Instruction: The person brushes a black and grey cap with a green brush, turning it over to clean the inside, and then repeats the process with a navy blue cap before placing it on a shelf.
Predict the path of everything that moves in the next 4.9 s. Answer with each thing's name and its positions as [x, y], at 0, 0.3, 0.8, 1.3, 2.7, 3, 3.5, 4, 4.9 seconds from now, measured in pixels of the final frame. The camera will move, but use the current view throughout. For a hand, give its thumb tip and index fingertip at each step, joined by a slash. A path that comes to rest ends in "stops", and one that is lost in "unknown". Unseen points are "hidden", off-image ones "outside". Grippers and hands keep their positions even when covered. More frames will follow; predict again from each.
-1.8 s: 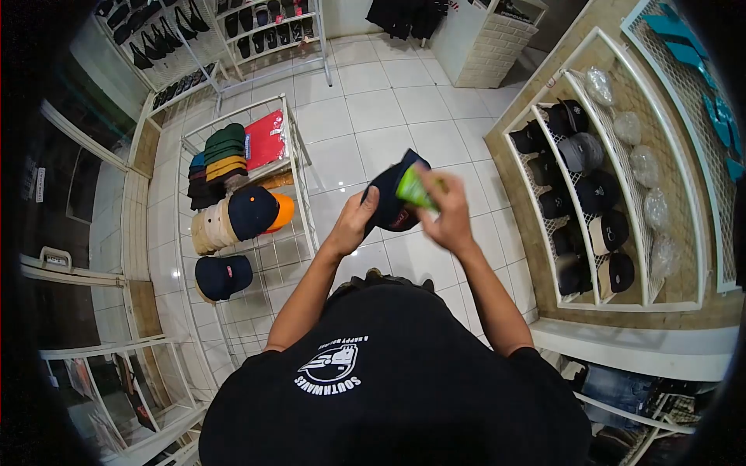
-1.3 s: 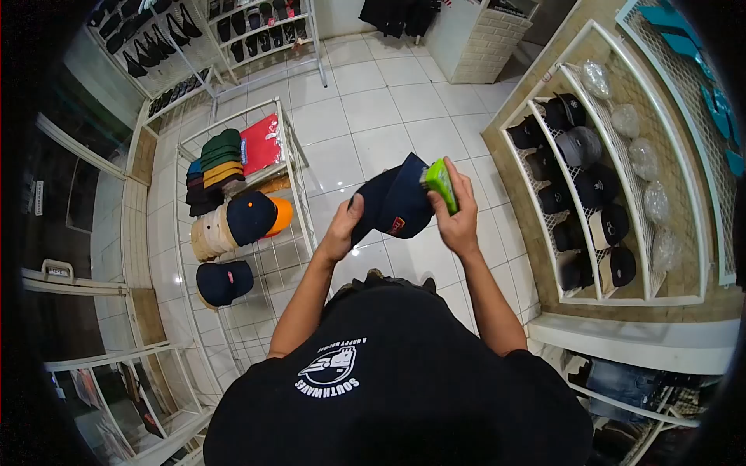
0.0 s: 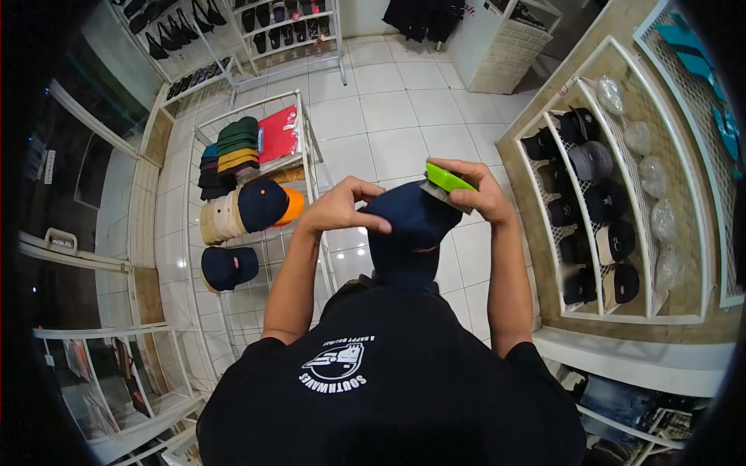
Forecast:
navy blue cap with red logo: [409, 227] [399, 224] [429, 222] [405, 211] [404, 213] [407, 215] [403, 232] [404, 233] [418, 224]
green brush: [448, 184] [424, 189] [458, 180] [425, 216] [432, 208] [433, 195] [418, 201] [420, 195] [447, 179]
left hand: [387, 224]/[395, 204] [397, 225]/[403, 205] [425, 228]/[428, 207] [393, 185]/[407, 198] [416, 218]/[417, 200] [413, 226]/[415, 207] [415, 226]/[417, 207] [413, 226]/[416, 210] [415, 230]/[418, 214]
right hand: [451, 197]/[429, 164] [412, 206]/[415, 160] [447, 185]/[464, 152] [417, 232]/[421, 191] [420, 216]/[433, 180] [421, 205]/[430, 169] [409, 215]/[413, 175] [409, 206]/[418, 167] [435, 185]/[443, 154]

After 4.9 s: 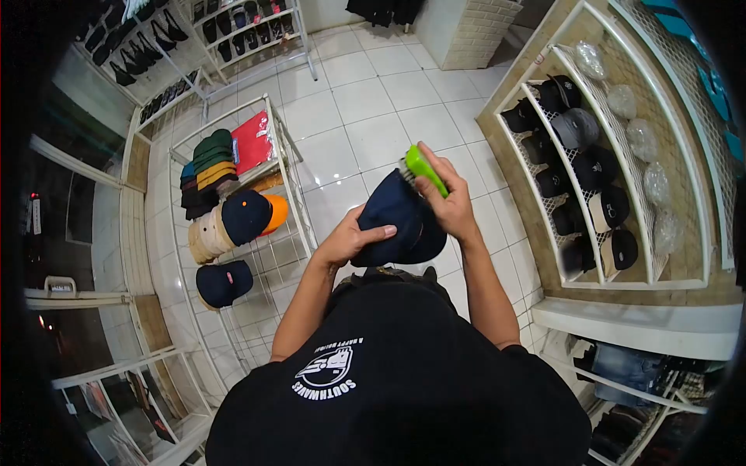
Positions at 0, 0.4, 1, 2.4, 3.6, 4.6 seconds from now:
navy blue cap with red logo: [399, 221] [388, 210] [385, 219] [361, 212] [411, 192] [412, 190]
green brush: [423, 171] [429, 185] [412, 178] [402, 206] [473, 167] [379, 177]
left hand: [395, 229]/[398, 211] [383, 225]/[386, 201] [394, 238]/[398, 203] [366, 219]/[368, 195] [361, 191]/[342, 150] [375, 211]/[382, 172]
right hand: [410, 179]/[415, 145] [426, 181]/[422, 159] [397, 195]/[410, 151] [394, 213]/[407, 176] [449, 178]/[457, 140] [371, 182]/[391, 149]

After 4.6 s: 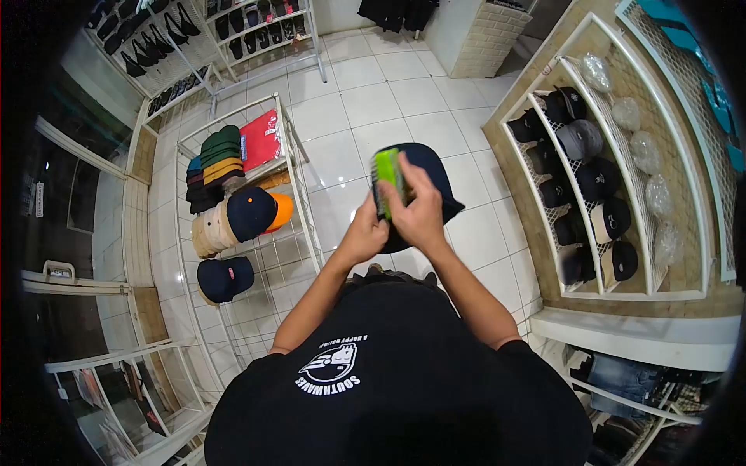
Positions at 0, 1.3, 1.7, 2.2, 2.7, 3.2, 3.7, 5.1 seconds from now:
navy blue cap with red logo: [420, 192] [404, 217] [408, 217] [399, 213] [388, 203] [385, 209] [384, 210] [386, 219]
green brush: [388, 178] [425, 171] [402, 185] [397, 183] [408, 183] [396, 175] [403, 165] [384, 183]
left hand: [383, 212]/[391, 174] [395, 217]/[395, 179] [386, 188]/[392, 180] [380, 188]/[385, 179] [369, 187]/[372, 177] [375, 193]/[375, 179] stops
right hand: [381, 182]/[402, 151] [415, 177]/[437, 147] [397, 200]/[407, 166] [391, 198]/[402, 166] [404, 195]/[415, 166] [398, 185]/[406, 153] [397, 177]/[409, 147] [382, 198]/[390, 166]

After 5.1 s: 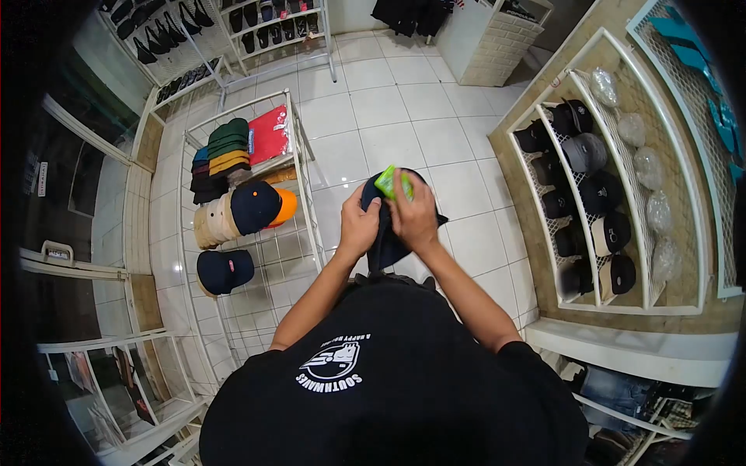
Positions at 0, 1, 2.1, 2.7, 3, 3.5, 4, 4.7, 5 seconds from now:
navy blue cap with red logo: [393, 219] [400, 223] [402, 229] [403, 222] [406, 223] [405, 220] [406, 220] [389, 186] [410, 193]
green brush: [393, 184] [429, 172] [414, 176] [423, 184] [428, 186] [437, 182] [420, 188] [449, 177] [436, 186]
left hand: [378, 195]/[379, 180] [388, 199]/[371, 181] [386, 199]/[382, 199] [385, 200]/[388, 188] [386, 201]/[389, 184] [384, 202]/[385, 179] [385, 204]/[386, 175] [366, 187]/[349, 175] [390, 204]/[371, 181]
right hand: [390, 199]/[400, 167] [420, 192]/[419, 166] [405, 182]/[427, 156] [410, 183]/[436, 172] [416, 185]/[447, 173] [424, 179]/[457, 174] [409, 186]/[442, 179] [440, 174]/[460, 166] [428, 185]/[442, 172]

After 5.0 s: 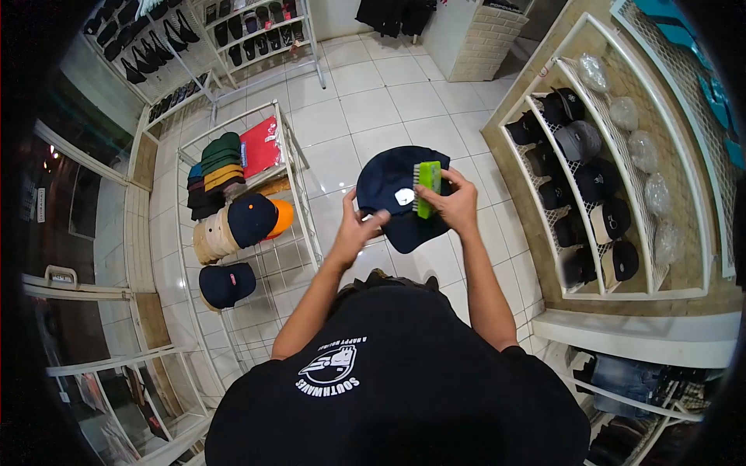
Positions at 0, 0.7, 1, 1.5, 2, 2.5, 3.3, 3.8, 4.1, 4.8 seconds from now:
navy blue cap with red logo: [401, 196] [404, 218] [407, 213] [412, 217] [411, 219] [411, 214] [404, 198] [406, 231] [430, 217] [580, 189]
green brush: [427, 188] [421, 172] [423, 172] [437, 167] [439, 173] [432, 178] [456, 193] [444, 166] [453, 183] [613, 216]
left hand: [382, 209]/[361, 187] [385, 230]/[391, 190] [385, 230]/[390, 186] [387, 236]/[403, 199] [387, 238]/[407, 206] [385, 230]/[401, 199] [375, 206]/[370, 186] [387, 209]/[389, 199] [410, 205]/[410, 190] [571, 167]/[566, 160]
right hand: [418, 187]/[432, 172] [407, 177]/[435, 146] [411, 171]/[436, 142] [427, 162]/[453, 142] [429, 170]/[453, 145] [422, 176]/[442, 147] [458, 185]/[448, 182] [431, 172]/[456, 151] [444, 184]/[468, 163] [614, 217]/[623, 208]

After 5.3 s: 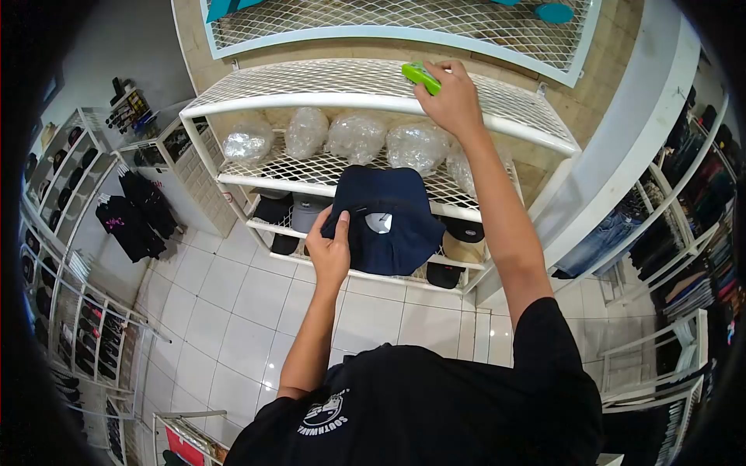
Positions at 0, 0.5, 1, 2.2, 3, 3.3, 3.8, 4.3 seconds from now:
navy blue cap with red logo: [381, 219] [337, 243] [305, 275] [310, 192] [310, 185] [309, 186] [310, 192] [310, 192]
left hand: [346, 210]/[342, 205] [303, 243]/[300, 235] [269, 265]/[269, 258] [302, 226]/[299, 224] [301, 225]/[292, 221] [300, 227]/[292, 223] [281, 338]/[287, 339] [272, 451]/[273, 447]
right hand: [420, 81]/[426, 60] [357, 212]/[360, 180] [308, 258]/[311, 245] [304, 200]/[296, 193] [302, 203]/[294, 193] [301, 203]/[295, 190] [287, 327]/[283, 315] [270, 410]/[261, 406]

